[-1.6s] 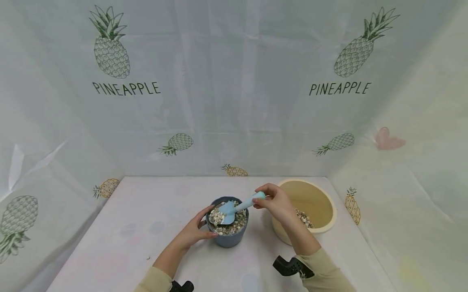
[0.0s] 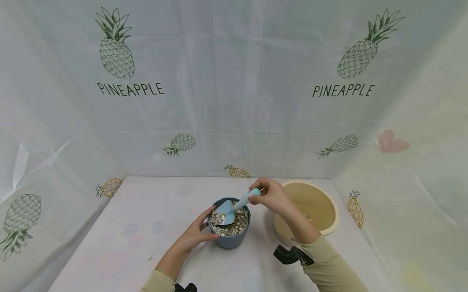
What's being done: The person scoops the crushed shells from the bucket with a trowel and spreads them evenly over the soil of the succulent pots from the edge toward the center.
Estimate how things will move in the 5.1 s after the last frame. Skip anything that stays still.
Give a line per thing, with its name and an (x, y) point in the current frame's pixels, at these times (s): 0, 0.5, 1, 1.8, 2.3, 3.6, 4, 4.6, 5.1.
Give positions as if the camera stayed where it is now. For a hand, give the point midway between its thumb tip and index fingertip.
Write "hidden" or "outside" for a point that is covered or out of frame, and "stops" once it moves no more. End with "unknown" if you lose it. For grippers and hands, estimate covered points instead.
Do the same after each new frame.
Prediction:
light blue trowel: (235, 207) (238, 206) (241, 207) (239, 203) (241, 206) (249, 203) (268, 198) (312, 195) (325, 203)
right hand: (250, 197) (253, 197) (255, 197) (252, 194) (254, 197) (268, 196) (290, 195) (341, 197) (349, 203)

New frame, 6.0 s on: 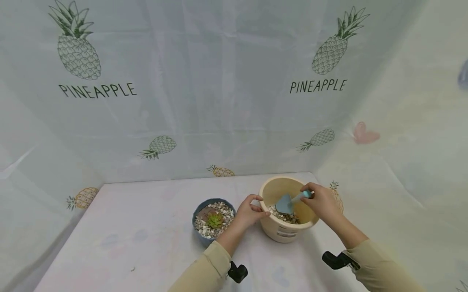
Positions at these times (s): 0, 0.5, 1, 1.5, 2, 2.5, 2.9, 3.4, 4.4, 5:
light blue trowel: (293, 201) (285, 205) (285, 208) (291, 213) (294, 212) (296, 212) (298, 210) (299, 208) (287, 194) (261, 197)
left hand: (268, 209) (268, 209) (269, 209) (268, 209) (269, 209) (269, 209) (268, 209) (264, 206) (214, 201) (193, 215)
right hand: (304, 198) (300, 205) (300, 211) (306, 210) (309, 206) (316, 204) (322, 202) (327, 202) (315, 187) (285, 187)

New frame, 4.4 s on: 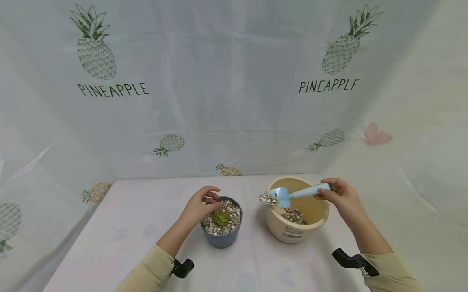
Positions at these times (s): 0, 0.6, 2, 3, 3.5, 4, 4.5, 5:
light blue trowel: (294, 195) (268, 197) (254, 203) (250, 204) (245, 203) (236, 204) (231, 205) (230, 204)
left hand: (221, 199) (201, 212) (211, 215) (211, 218) (209, 220) (208, 222) (208, 225) (207, 227)
right hand: (323, 188) (293, 187) (279, 192) (275, 194) (270, 193) (259, 193) (253, 195) (253, 194)

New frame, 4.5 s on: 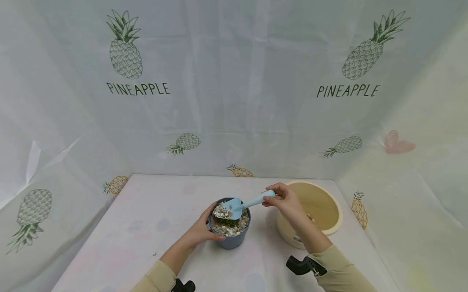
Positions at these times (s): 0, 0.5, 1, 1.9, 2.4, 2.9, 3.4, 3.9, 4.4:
light blue trowel: (245, 205) (244, 204) (241, 207) (236, 210) (235, 210) (236, 205) (239, 207) (236, 203) (240, 205)
right hand: (267, 196) (267, 195) (260, 197) (250, 205) (249, 203) (249, 199) (252, 202) (249, 196) (256, 201)

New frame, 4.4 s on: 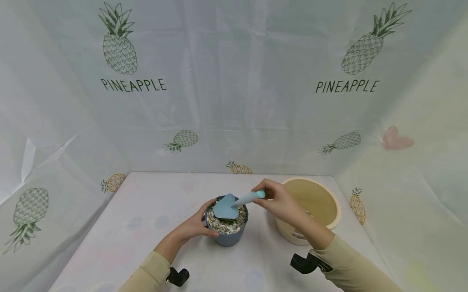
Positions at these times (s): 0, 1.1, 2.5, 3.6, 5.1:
light blue trowel: (238, 203) (314, 193) (314, 207) (306, 211) (315, 203)
left hand: (217, 219) (261, 202) unknown
right hand: (254, 199) (342, 197) (326, 206) (322, 208) (346, 205)

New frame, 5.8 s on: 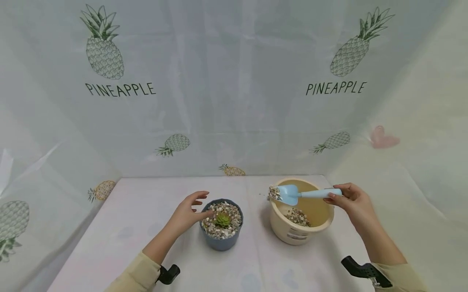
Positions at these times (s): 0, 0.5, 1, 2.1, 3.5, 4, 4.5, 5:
light blue trowel: (303, 195) (271, 194) (248, 199) (237, 205) (226, 208) (224, 208) (228, 206) (228, 209)
left hand: (211, 205) (202, 218) (207, 221) (209, 221) (208, 228) unknown
right hand: (335, 194) (298, 189) (273, 193) (260, 197) (242, 197) (239, 196) (240, 198) (242, 198)

